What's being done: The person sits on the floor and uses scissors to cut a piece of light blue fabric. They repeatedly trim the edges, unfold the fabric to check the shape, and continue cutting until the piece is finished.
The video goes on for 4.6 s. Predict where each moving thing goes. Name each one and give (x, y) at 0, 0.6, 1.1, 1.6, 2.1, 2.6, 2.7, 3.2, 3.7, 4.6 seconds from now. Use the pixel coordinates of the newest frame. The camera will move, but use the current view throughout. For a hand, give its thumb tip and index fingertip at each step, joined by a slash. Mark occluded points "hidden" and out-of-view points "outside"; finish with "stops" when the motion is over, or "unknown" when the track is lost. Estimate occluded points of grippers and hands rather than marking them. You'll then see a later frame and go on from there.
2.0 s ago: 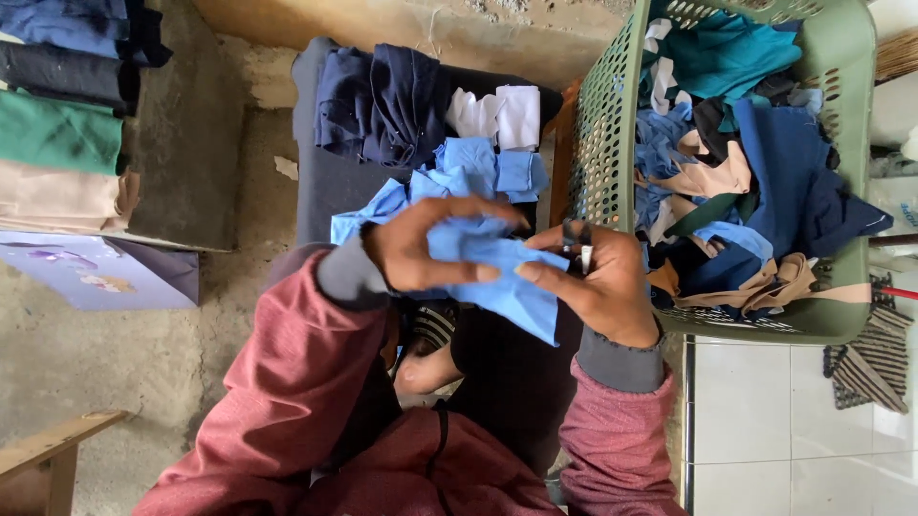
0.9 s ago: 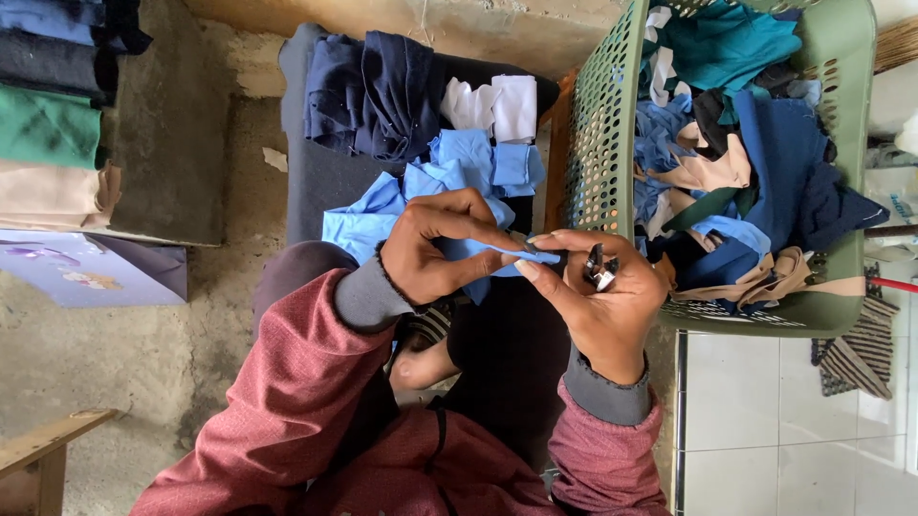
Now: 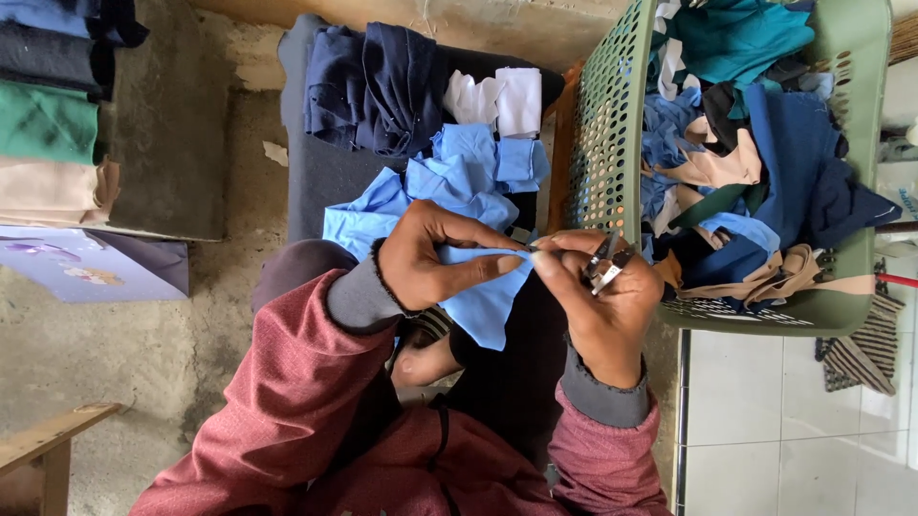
small black thread snips: (605, 265) (539, 278) (537, 284) (535, 284) (561, 272) (575, 268) (585, 264) (603, 261) (629, 247) hidden
long light blue fabric piece: (485, 287) (477, 303) (474, 308) (472, 304) (474, 279) (486, 255) (486, 247) (488, 239) (499, 230) (381, 175)
left hand: (521, 258)/(530, 247) (519, 276)/(524, 267) (517, 284)/(522, 275) (517, 287)/(521, 278) (525, 264)/(530, 255) (491, 217)/(505, 208) (484, 206)/(495, 196) (510, 279)/(493, 204) (504, 277)/(500, 196) (367, 132)/(381, 159)
right hand: (533, 257)/(553, 245) (551, 280)/(542, 267) (549, 282)/(538, 274) (546, 276)/(537, 275) (528, 270)/(523, 256) (506, 275)/(518, 256) (513, 270)/(534, 246) (529, 244)/(554, 235) (554, 217)/(577, 225) (504, 238)/(512, 234)

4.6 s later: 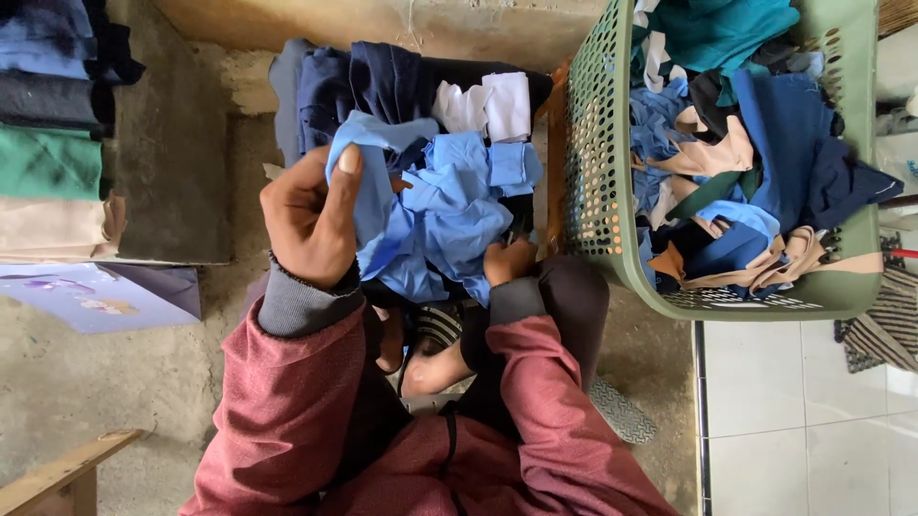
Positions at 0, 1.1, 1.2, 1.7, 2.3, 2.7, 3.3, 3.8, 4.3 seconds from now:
long light blue fabric piece: (370, 193) (404, 143) (427, 190) (454, 209) (430, 195) (425, 171) (409, 167) (429, 182) (453, 124)
left hand: (353, 153)/(369, 178) (340, 37)/(363, 73) (398, 109)/(401, 155) (443, 218)/(426, 256) (420, 201)/(414, 159) (418, 144)/(435, 127) (368, 54)/(366, 20) (392, 125)/(417, 118) (447, 222)/(429, 204)
right hand: (504, 242)/(512, 238) (452, 214)/(461, 188) (442, 206)/(470, 190) (489, 149)/(497, 125) (451, 205)/(465, 155) (443, 236)/(431, 206) (456, 275)/(453, 270) (461, 166)/(443, 114) (513, 37)/outside

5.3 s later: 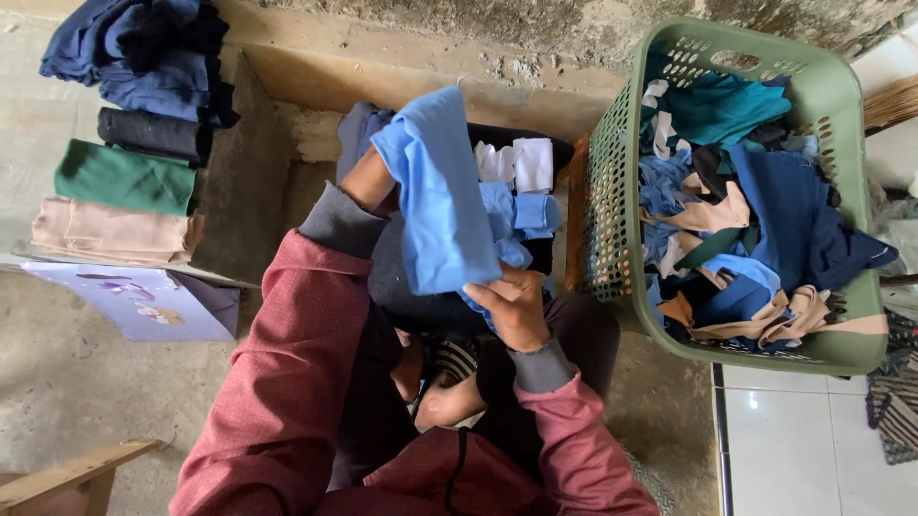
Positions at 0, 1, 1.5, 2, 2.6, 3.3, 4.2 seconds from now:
long light blue fabric piece: (442, 193) (444, 179) (453, 203) (461, 223) (488, 179) (447, 232) (534, 205)
wide light blue fabric piece: (509, 255) (509, 255) (509, 255) (509, 255) (509, 255) (509, 255) (485, 268)
left hand: (418, 123)/(432, 168) (436, 160)/(450, 174) (439, 176)/(449, 180) (433, 193)/(444, 190) (450, 185)/(420, 179) (467, 231)/(460, 225) (457, 283)/(440, 275)
right hand: (462, 289)/(464, 273) (452, 230)/(457, 241) (468, 208)/(472, 198) (495, 198)/(477, 182) (500, 173)/(511, 161) (458, 252)/(493, 211) (543, 211)/(544, 220)

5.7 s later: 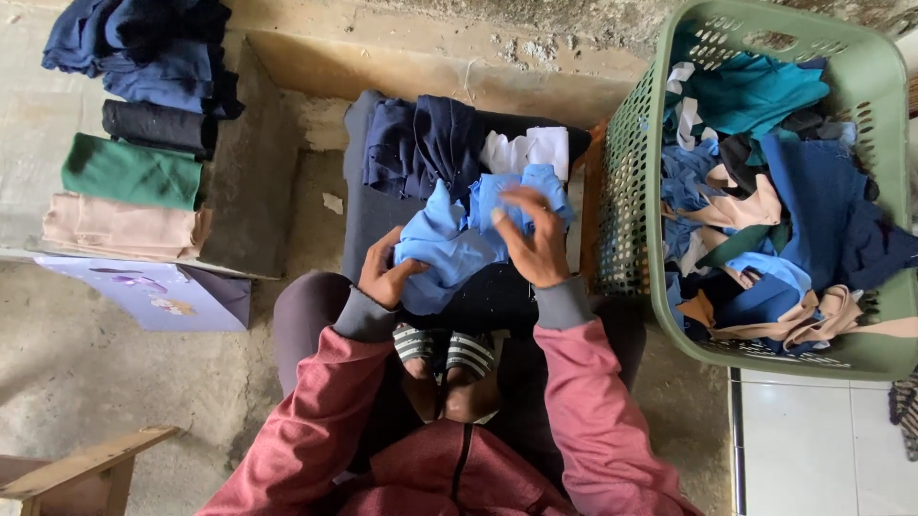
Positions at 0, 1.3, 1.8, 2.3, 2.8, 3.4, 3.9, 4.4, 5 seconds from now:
wide light blue fabric piece: (448, 261) (427, 281) (480, 259) (490, 284) (455, 313) (438, 315) (468, 297) (480, 306) (471, 302)
crumpled light blue fabric scrap: (427, 226) (387, 244) stops
left hand: (426, 263)/(419, 254) (446, 235)/(443, 205) (419, 223)/(448, 250) (458, 271)/(453, 283) (435, 251)/(436, 266) (443, 271)/(444, 289) (462, 294)/(474, 269) (487, 299)/(487, 299) (493, 273)/(473, 301)
right hand: (494, 210)/(495, 196) (460, 228)/(472, 224) (543, 242)/(552, 239) (550, 253)/(553, 254) (529, 279)/(471, 244) (495, 245)/(460, 232) (504, 219)/(500, 185) (476, 236)/(463, 200) (537, 226)/(538, 232)

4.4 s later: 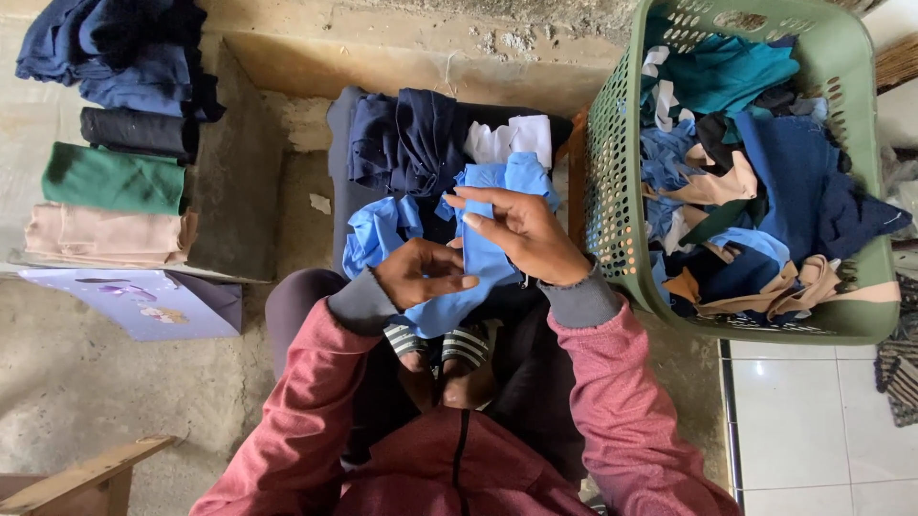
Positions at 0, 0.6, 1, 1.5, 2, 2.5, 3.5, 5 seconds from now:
small black thread snips: (524, 265) (524, 265) (524, 256) (521, 245) (505, 224) (513, 217) (493, 219) (465, 278)
wide light blue fabric piece: (466, 280) (456, 282) (450, 265) (447, 261) (452, 264) (455, 270) (454, 285) (444, 259)
left hand: (477, 282)/(477, 282) (482, 256)/(464, 285) (437, 221)/(421, 260) (433, 216)/(412, 260) (430, 229)/(419, 272) (426, 246)/(428, 251) (475, 276)/(471, 267) (465, 285)/(464, 250)
right hand: (461, 217)/(447, 182) (524, 211)/(525, 217) (520, 257)/(531, 261) (516, 255)/(517, 265) (488, 233)/(483, 223) (489, 235)/(494, 234) (469, 241)/(489, 243) (480, 275)/(491, 317)

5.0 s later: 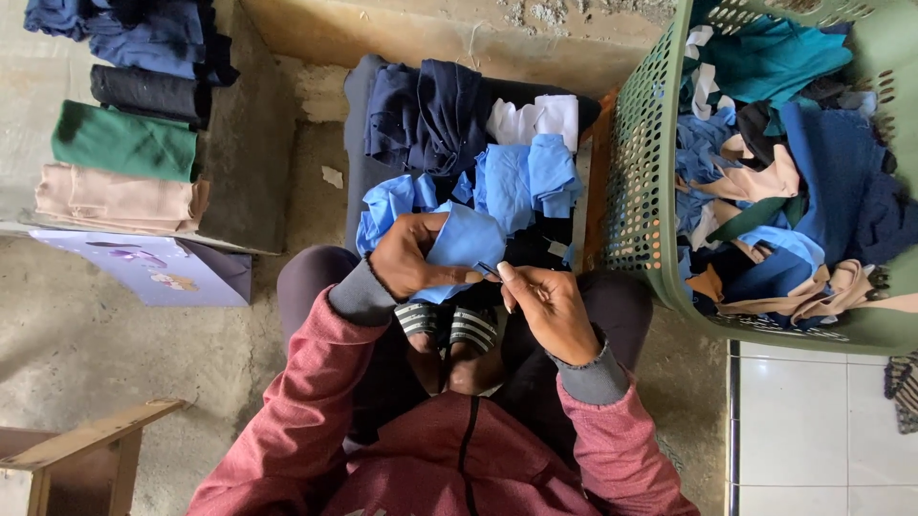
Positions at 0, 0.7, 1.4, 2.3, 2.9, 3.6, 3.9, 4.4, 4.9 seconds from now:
left hand: (485, 276)/(487, 239) (489, 277)/(491, 240) (491, 277)/(493, 240) (499, 280)/(501, 242) stops

